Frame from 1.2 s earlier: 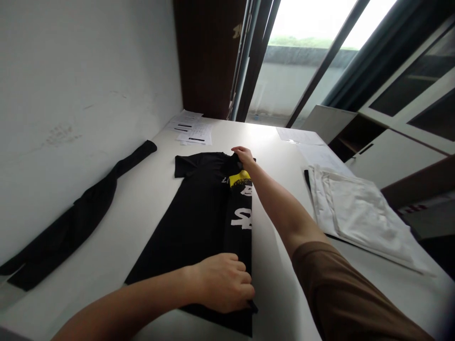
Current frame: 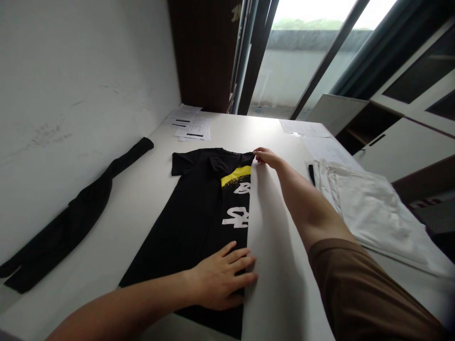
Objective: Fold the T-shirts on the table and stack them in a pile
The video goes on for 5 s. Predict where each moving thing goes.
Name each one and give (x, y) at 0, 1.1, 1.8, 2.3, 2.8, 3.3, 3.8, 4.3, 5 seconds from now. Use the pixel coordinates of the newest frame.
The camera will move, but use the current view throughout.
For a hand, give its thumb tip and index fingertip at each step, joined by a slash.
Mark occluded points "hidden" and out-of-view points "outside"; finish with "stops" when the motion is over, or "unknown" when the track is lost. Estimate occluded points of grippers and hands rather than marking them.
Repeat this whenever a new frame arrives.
black printed T-shirt: (203, 220) (203, 217) (202, 216) (204, 214) (204, 214) (203, 215) (206, 216) (208, 219) (209, 229)
left hand: (246, 304)/(259, 277) (249, 313)/(261, 268) (252, 320)/(265, 275) (245, 282)/(249, 243) (253, 316)/(263, 275) outside/(270, 290) unknown
right hand: (252, 155)/(252, 154) (246, 156)/(245, 154) (239, 160)/(246, 152) (225, 189)/(231, 173) (227, 162)/(231, 155) (237, 169)/(238, 160) (240, 188)/(242, 174) (245, 161)/(248, 154) (165, 173)/(171, 163)

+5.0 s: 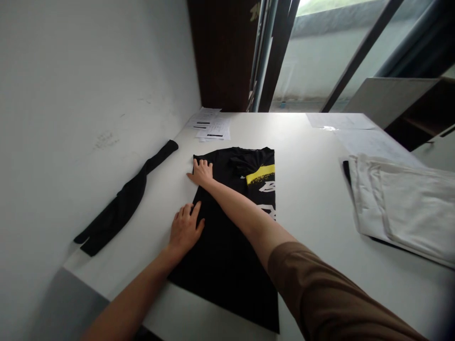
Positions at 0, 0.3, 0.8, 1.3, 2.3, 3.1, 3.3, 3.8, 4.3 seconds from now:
black printed T-shirt: (229, 223) (224, 223) (239, 218) (246, 218) (245, 217) (245, 215) stops
left hand: (200, 219)/(199, 204) (198, 224)/(193, 204) (215, 258)/(231, 246) (244, 285)/(263, 273) (250, 271)/(260, 272) (258, 283)/(260, 277) (258, 282)/(259, 277) (257, 283)/(260, 276) (255, 277)/(258, 270)
right hand: (189, 171)/(194, 161) (199, 163)/(199, 161) (239, 140)/(237, 144) (254, 156)/(252, 154) (269, 160)/(269, 160) (241, 149)/(237, 145) (246, 148)/(243, 143) (235, 151)/(232, 152) (235, 154)/(234, 145)

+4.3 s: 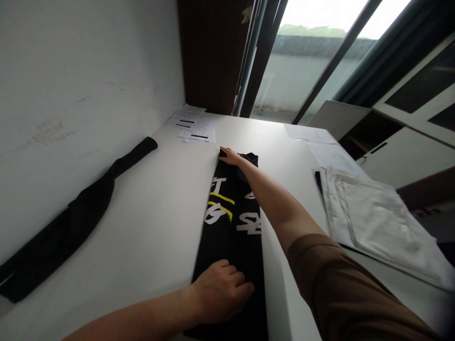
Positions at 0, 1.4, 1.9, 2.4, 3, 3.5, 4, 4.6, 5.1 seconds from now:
left hand: (244, 300)/(247, 291) (245, 294)/(254, 261) (241, 293)/(254, 262) (240, 292)/(253, 261) (243, 301)/(257, 269) (219, 274)/(241, 262) (209, 291)/(227, 265) (220, 226)/(221, 208) (200, 281)/(213, 254)
right hand: (221, 158)/(220, 148) (240, 171)/(239, 163) (256, 175)/(259, 173) (242, 163)/(244, 163) (232, 179)/(233, 169) (275, 216)/(265, 205) (270, 313)/(252, 281) outside/(226, 305) outside

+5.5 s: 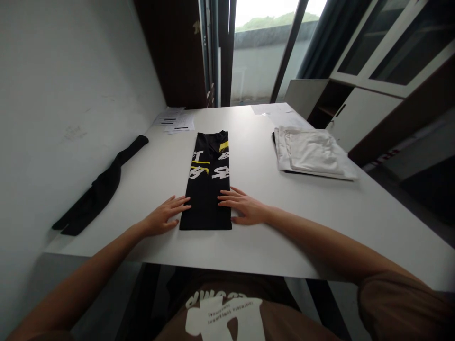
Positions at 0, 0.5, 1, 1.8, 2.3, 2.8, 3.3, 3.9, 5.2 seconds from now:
black printed T-shirt: (209, 174) (209, 174) (212, 174) (224, 227) (224, 199) (223, 193) (226, 189) stops
left hand: (176, 219)/(192, 206) (183, 206)/(199, 200) (185, 218)/(203, 212) (198, 257)/(185, 264) (205, 163)/(208, 170) (207, 162)/(205, 166) (217, 168)/(216, 163) (229, 180)/(226, 168) (249, 229)/(262, 215)
right hand: (234, 219)/(219, 206) (229, 210)/(212, 202) (225, 220)/(212, 214) (257, 250)/(259, 265) (233, 160)/(231, 168) (230, 159)/(233, 162) (234, 155)/(235, 159) (238, 160)/(237, 159) (239, 163)/(236, 161)

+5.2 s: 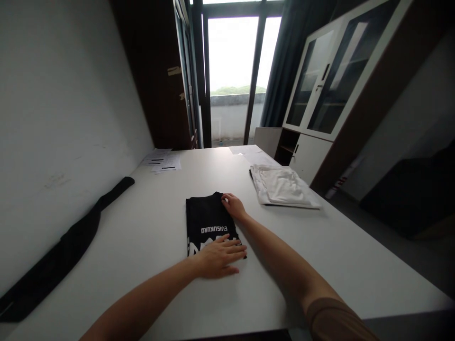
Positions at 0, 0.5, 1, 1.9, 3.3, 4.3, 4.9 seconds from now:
left hand: (241, 271)/(251, 253) (242, 281)/(252, 260) (223, 237)/(225, 223) (235, 273)/(244, 254) (244, 278)/(255, 261) (210, 230)/(204, 216) (202, 224)/(196, 213)
right hand: (224, 200)/(221, 198) (220, 206)/(217, 201) (223, 204)/(221, 195) (222, 205)/(219, 198) (221, 205)/(219, 198) (221, 205)/(220, 198) (215, 210)/(216, 199)

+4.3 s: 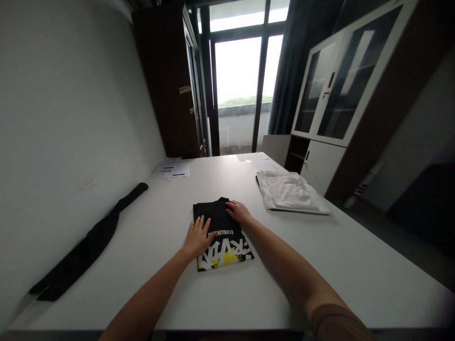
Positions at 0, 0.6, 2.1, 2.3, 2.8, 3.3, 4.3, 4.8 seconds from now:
left hand: (216, 232)/(210, 219) (208, 227)/(203, 217) (210, 231)/(203, 218) (213, 233)/(207, 218) (219, 225)/(217, 214) (211, 210)/(208, 203) (218, 222)/(215, 209) (215, 218)/(215, 211)

